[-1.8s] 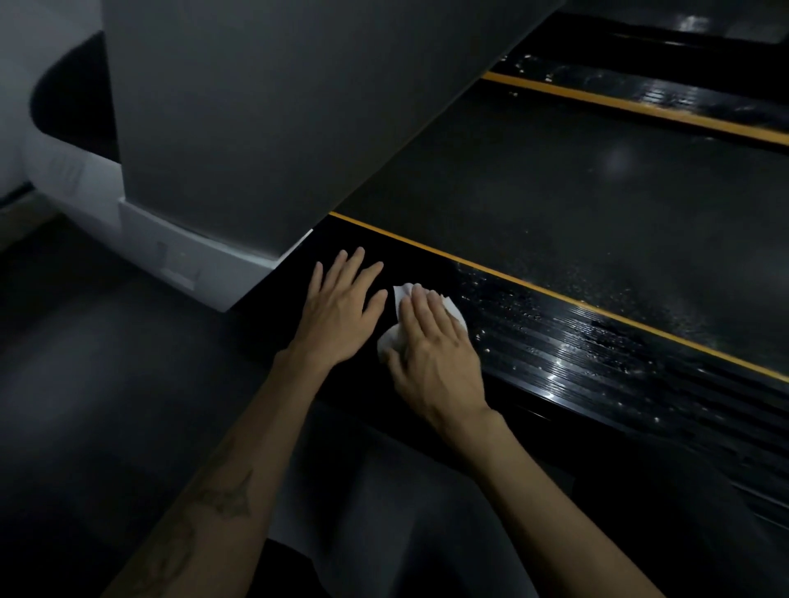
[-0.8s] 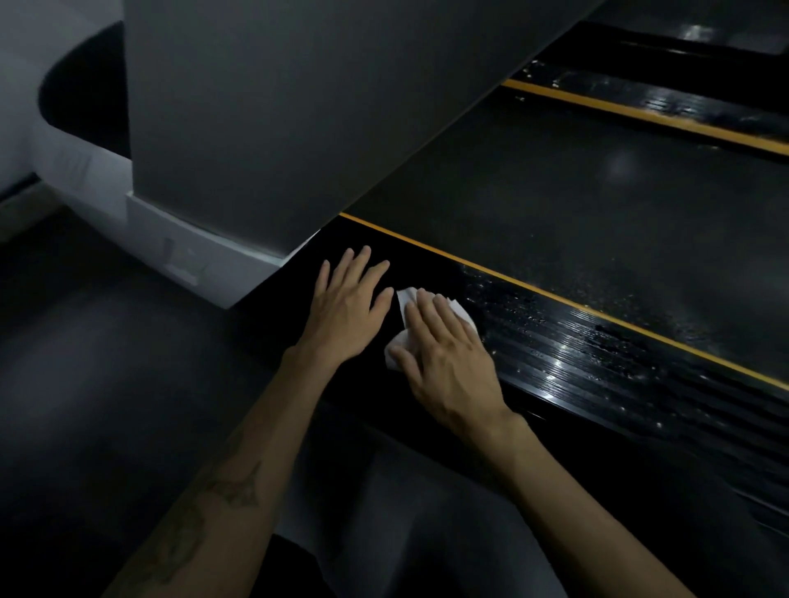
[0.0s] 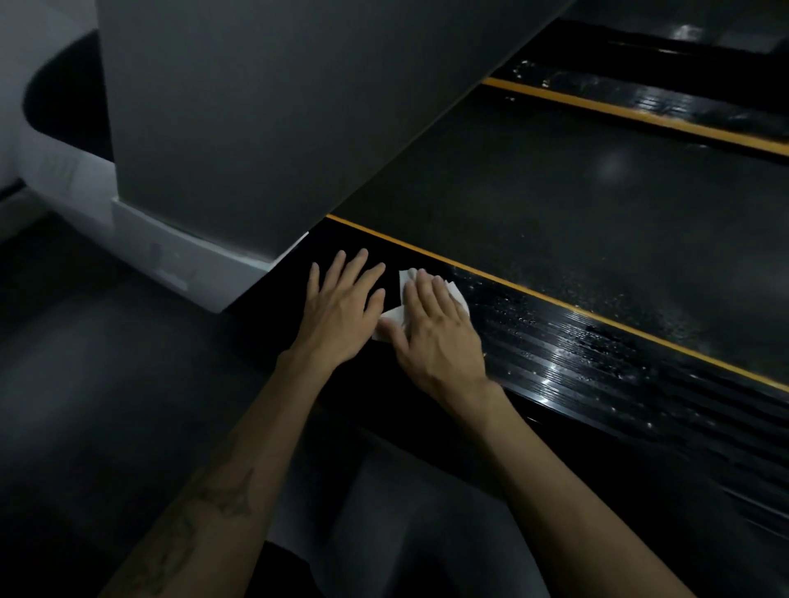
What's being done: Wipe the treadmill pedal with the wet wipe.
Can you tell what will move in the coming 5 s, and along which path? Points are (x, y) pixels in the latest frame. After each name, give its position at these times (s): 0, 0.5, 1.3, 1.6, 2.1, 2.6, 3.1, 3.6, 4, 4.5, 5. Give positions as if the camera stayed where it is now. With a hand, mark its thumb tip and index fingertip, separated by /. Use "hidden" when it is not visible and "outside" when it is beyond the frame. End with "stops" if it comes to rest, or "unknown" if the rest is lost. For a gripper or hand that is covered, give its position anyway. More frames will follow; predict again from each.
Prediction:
white wet wipe: (424, 306) (418, 309) (436, 294) (454, 295) (451, 284) (446, 287) (443, 293) (459, 304) (464, 306) (474, 309) (493, 313)
left hand: (378, 288)/(378, 259) (376, 287)/(377, 258) (383, 286)/(380, 258) (385, 283)/(382, 256) (388, 281)/(385, 255) (392, 283)/(387, 253) (398, 280)/(404, 255) (405, 288)/(404, 260) (400, 292)/(397, 270) (416, 286)/(421, 264) (424, 287)/(428, 263)
right hand: (387, 312)/(413, 274) (390, 321)/(407, 280) (414, 298)/(425, 271) (433, 298)/(444, 271) (430, 286)/(444, 254) (423, 287)/(438, 258) (424, 298)/(433, 267) (442, 305)/(450, 273) (447, 311)/(453, 281) (457, 308)/(467, 280) (474, 311)/(485, 288)

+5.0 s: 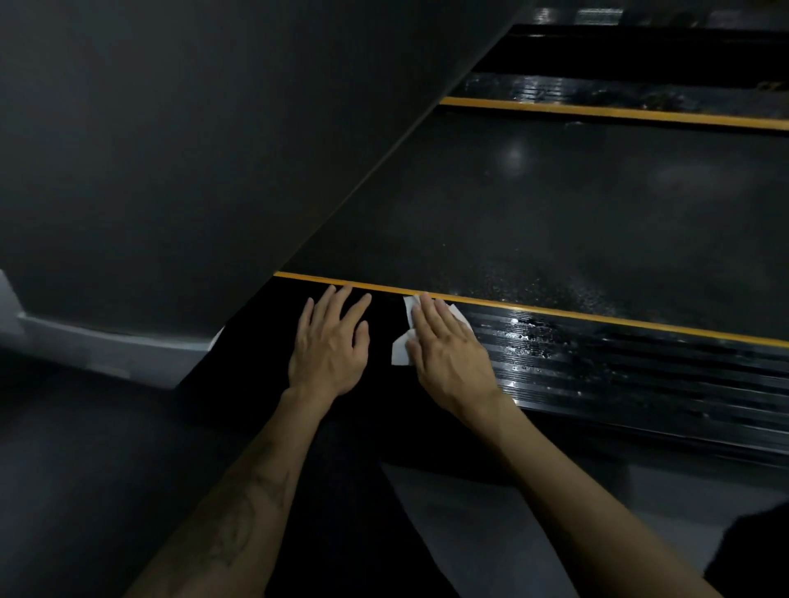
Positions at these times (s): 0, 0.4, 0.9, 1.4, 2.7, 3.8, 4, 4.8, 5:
white wet wipe: (430, 329) (430, 329) (427, 328) (417, 332) (414, 326) (436, 335) (436, 336) (438, 345) (438, 329)
right hand: (412, 334)/(419, 306) (410, 330)/(417, 298) (408, 331)/(417, 297) (396, 336)/(403, 303) (396, 328)/(401, 300) (417, 337)/(431, 309) (421, 336)/(430, 314) (431, 354)/(432, 329) (423, 342)/(432, 317)

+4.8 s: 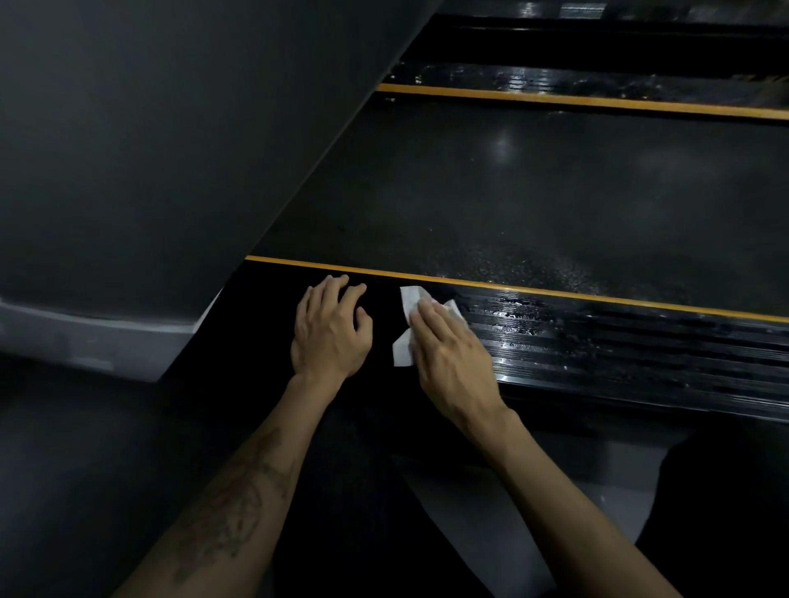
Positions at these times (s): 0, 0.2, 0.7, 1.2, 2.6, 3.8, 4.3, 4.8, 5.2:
white wet wipe: (427, 325) (426, 310) (418, 324) (424, 335) (439, 341) (437, 357) (435, 352) (425, 353) (452, 356)
left hand: (357, 309)/(354, 289) (357, 310)/(354, 289) (356, 310)/(354, 290) (356, 312)/(353, 289) (367, 314)/(368, 287) (366, 315)/(367, 288) (366, 315)/(367, 289) (369, 313)/(367, 289) (387, 309)/(375, 290)
right hand: (419, 334)/(420, 311) (411, 322)/(420, 299) (399, 344)/(409, 310) (408, 355)/(411, 323) (424, 357)/(433, 324) (434, 379)/(430, 343) (433, 375)/(431, 336) (414, 378)/(418, 342) (434, 381)/(448, 343)

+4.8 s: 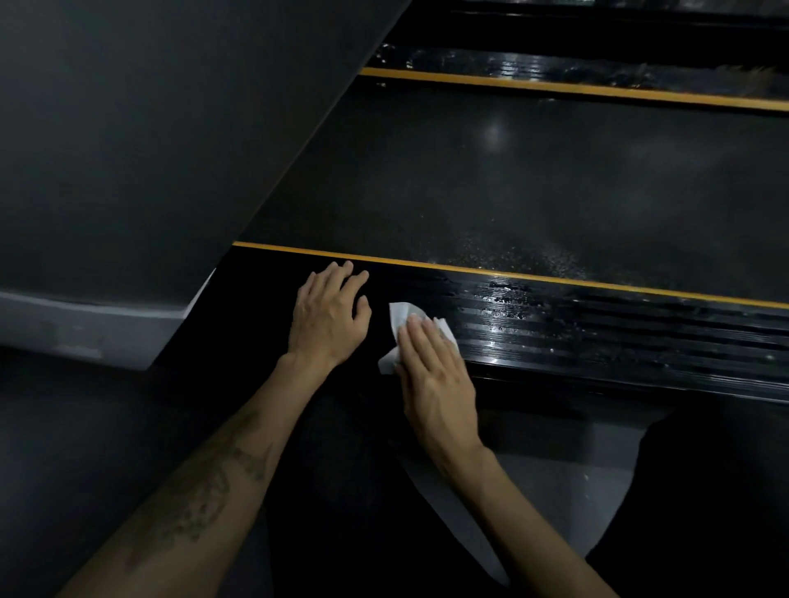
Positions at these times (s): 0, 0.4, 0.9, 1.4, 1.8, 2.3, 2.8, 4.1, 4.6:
white wet wipe: (417, 338) (443, 340) (441, 335) (446, 340) (445, 325) (443, 327) (459, 324) (448, 299) (463, 297)
left hand: (361, 299)/(359, 275) (379, 295)/(367, 275) (375, 294)/(371, 274) (392, 300)/(387, 278) (388, 299)/(386, 277) stops
right hand: (406, 362)/(410, 327) (426, 365)/(439, 328) (421, 365)/(436, 323) (431, 366)/(442, 326) (421, 346)/(441, 310) (417, 350)/(440, 310) (436, 348)/(451, 309) (427, 315)/(442, 278) (440, 312)/(456, 277)

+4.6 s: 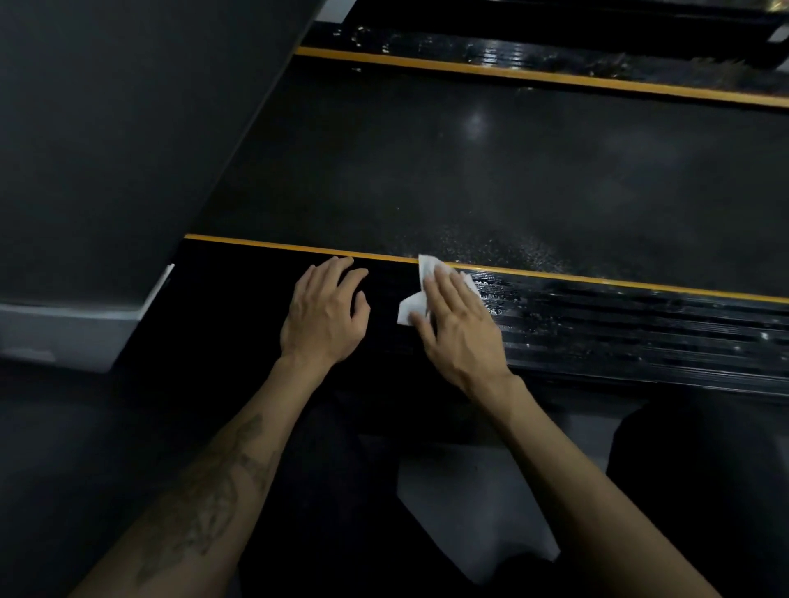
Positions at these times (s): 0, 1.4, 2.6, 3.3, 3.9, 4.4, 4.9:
white wet wipe: (439, 292) (462, 282) (463, 309) (457, 313) (480, 319) (475, 319) (467, 317)
left hand: (357, 295)/(356, 273) (392, 296)/(387, 276) (399, 298)/(395, 271) (403, 299)/(400, 269) stops
right hand: (415, 309)/(432, 272) (436, 292)/(456, 263) (447, 325)/(457, 287) (436, 336)/(447, 295) (458, 337)/(471, 298) (448, 338)/(467, 302) (438, 336)/(457, 298)

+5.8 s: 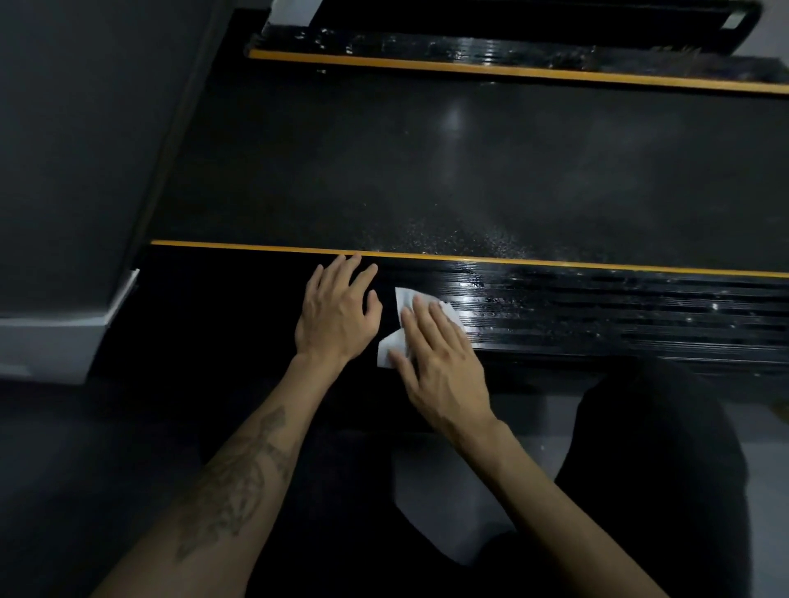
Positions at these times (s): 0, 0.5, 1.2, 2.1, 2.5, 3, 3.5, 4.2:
white wet wipe: (419, 327) (422, 336) (426, 329) (461, 332) (471, 324) (474, 334) (478, 328) (468, 303)
left hand: (369, 292)/(366, 265) (367, 293)/(365, 265) (367, 294)/(364, 273) (410, 294)/(404, 273) (411, 294)/(405, 265) stops
right hand: (400, 346)/(414, 308) (405, 358)/(420, 319) (407, 347)/(425, 312) (442, 352)/(457, 317) (455, 342)/(470, 308) (462, 349)/(470, 315) (464, 343)/(473, 310) (449, 317)/(460, 288)

